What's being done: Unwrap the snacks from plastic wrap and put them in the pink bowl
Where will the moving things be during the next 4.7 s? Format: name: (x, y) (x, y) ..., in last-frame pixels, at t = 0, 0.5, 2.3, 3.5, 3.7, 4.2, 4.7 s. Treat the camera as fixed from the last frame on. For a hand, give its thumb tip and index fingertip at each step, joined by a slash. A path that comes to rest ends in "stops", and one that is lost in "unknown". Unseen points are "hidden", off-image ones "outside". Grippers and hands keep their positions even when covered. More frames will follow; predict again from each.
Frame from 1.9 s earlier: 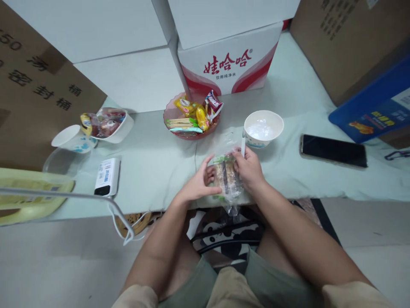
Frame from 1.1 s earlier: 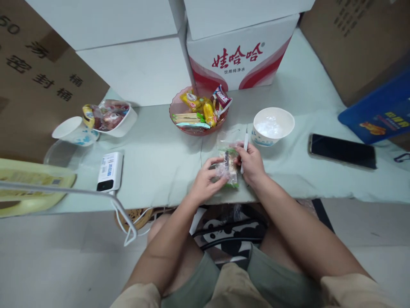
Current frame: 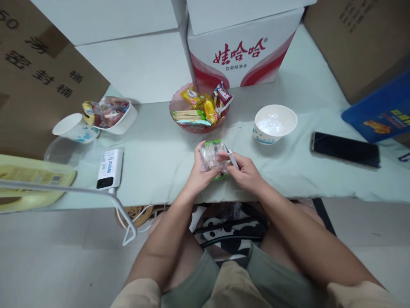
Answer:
green-edged cracker packet: (215, 159) (216, 161) (211, 167) (211, 166) (211, 165) (210, 170) (208, 167)
large clear plastic wrap: (214, 158) (215, 161) (218, 172) (203, 173) (205, 171) (206, 170) (200, 175)
white utility knife: (232, 158) (227, 159) (251, 160) stops
left hand: (223, 167)/(206, 143) (215, 163)/(207, 146) (211, 166)/(206, 145) (192, 153)/(190, 167) (200, 159)/(195, 165) (202, 170)/(198, 172) (198, 158)/(190, 153)
right hand: (225, 167)/(215, 159) (223, 167)/(212, 159) (238, 162)/(229, 144) (222, 170)/(220, 168) (220, 172)/(217, 162) (221, 172)/(210, 160) (210, 182)/(211, 159)

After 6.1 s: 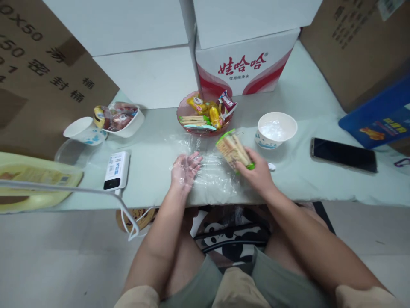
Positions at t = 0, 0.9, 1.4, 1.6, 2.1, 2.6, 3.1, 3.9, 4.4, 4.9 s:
green-edged cracker packet: (234, 151) (192, 112) (193, 115) stops
large clear plastic wrap: (205, 171) (188, 169) (175, 167) (179, 174) (215, 171) (217, 170) (220, 173) (216, 183) (222, 184) (204, 195)
left hand: (189, 155)/(188, 158) (176, 156)/(176, 158) (164, 160)/(169, 162) (165, 165)/(171, 166) (183, 152)/(193, 153) (182, 148)/(193, 151) (185, 163)/(174, 145) (190, 172)/(182, 166) (189, 165)/(185, 155) (196, 164)/(199, 152)
right hand: (236, 162)/(236, 150) (195, 109)/(198, 106) (197, 125)/(197, 115) (211, 167)/(214, 148) (243, 160)/(243, 150) (257, 155)/(264, 139) (260, 155)/(256, 150) (244, 172)/(252, 159) (267, 157)/(265, 153) (213, 201)/(209, 173)

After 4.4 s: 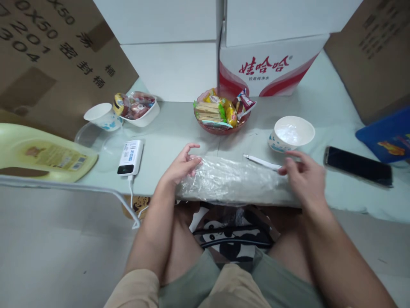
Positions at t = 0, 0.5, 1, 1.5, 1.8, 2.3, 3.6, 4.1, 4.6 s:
large clear plastic wrap: (234, 180) (216, 187) (236, 164) (232, 173) (233, 175) (228, 166) (238, 165) (246, 165) (242, 160)
left hand: (203, 158)/(198, 148) (213, 157)/(213, 146) (230, 157)/(216, 139) (226, 179)/(227, 167) (226, 174)/(222, 175) (223, 161)/(219, 160) (219, 172)/(218, 160) (246, 172)/(244, 160) (238, 160)/(231, 147)
right hand: (282, 157)/(279, 154) (226, 193)/(222, 168) (250, 161)/(262, 145) (245, 173)/(241, 171) (249, 173)/(246, 170) (243, 167)/(238, 165) (252, 164)/(255, 163) (248, 170)/(241, 167) (250, 166)/(255, 162)

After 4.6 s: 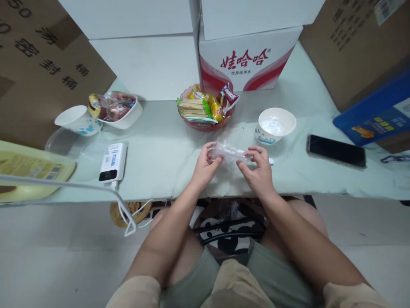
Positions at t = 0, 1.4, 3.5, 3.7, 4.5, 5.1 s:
left hand: (225, 156)/(218, 144) (234, 168)/(225, 146) (218, 163)/(214, 166) (214, 165)/(212, 166) (190, 149)/(195, 166) (176, 147)/(181, 141)

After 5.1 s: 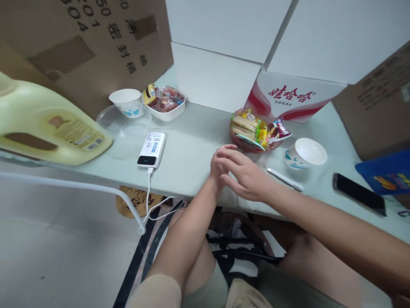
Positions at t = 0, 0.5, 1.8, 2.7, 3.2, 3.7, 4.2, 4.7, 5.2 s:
white utility knife: (285, 179) (285, 179) (285, 179) (268, 168) (277, 177) (290, 170) stops
yellow and red snack packet bundle: (151, 94) (151, 94) hidden (256, 165) (251, 164) (248, 159) (261, 170) (262, 172) (255, 175)
small clear plastic wrap: (154, 94) (154, 94) hidden (259, 166) (254, 165) (251, 159) (261, 169) (260, 164) (255, 170)
left hand: (230, 149)/(235, 145) (170, 136)/(183, 128) (245, 159)/(240, 156) (253, 171)/(249, 156) (248, 168)/(246, 154) (248, 165)/(246, 154) (251, 152)/(244, 158) (246, 148)/(236, 148) (243, 154)/(230, 146)
right hand: (222, 174)/(214, 165) (174, 142)/(166, 134) unknown

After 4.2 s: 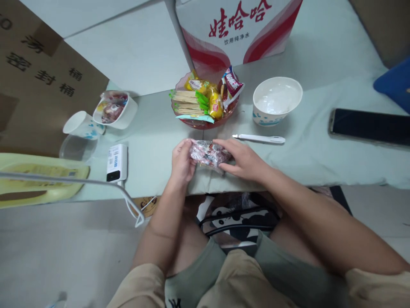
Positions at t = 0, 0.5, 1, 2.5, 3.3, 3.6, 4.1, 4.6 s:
yellow and red snack packet bundle: (211, 154) (208, 157) (203, 163) (203, 161) (207, 159) (209, 169) (218, 157) (218, 161)
small clear plastic wrap: (208, 153) (201, 149) (198, 158) (201, 162) (194, 162) (193, 173) (208, 152) (203, 159)
left hand: (192, 138)/(193, 145) (183, 136)/(183, 135) (191, 140)/(177, 136) (203, 166)/(202, 169) (174, 151)/(177, 158) (180, 152)/(181, 158) (210, 162)/(206, 158) (192, 154)/(188, 150)
right hand: (220, 164)/(210, 146) (224, 168)/(219, 169) (217, 197)/(210, 198) (211, 170)/(215, 162) (218, 165)/(213, 150) (206, 171)/(210, 155) (218, 164)/(218, 152) (217, 166)/(218, 152)

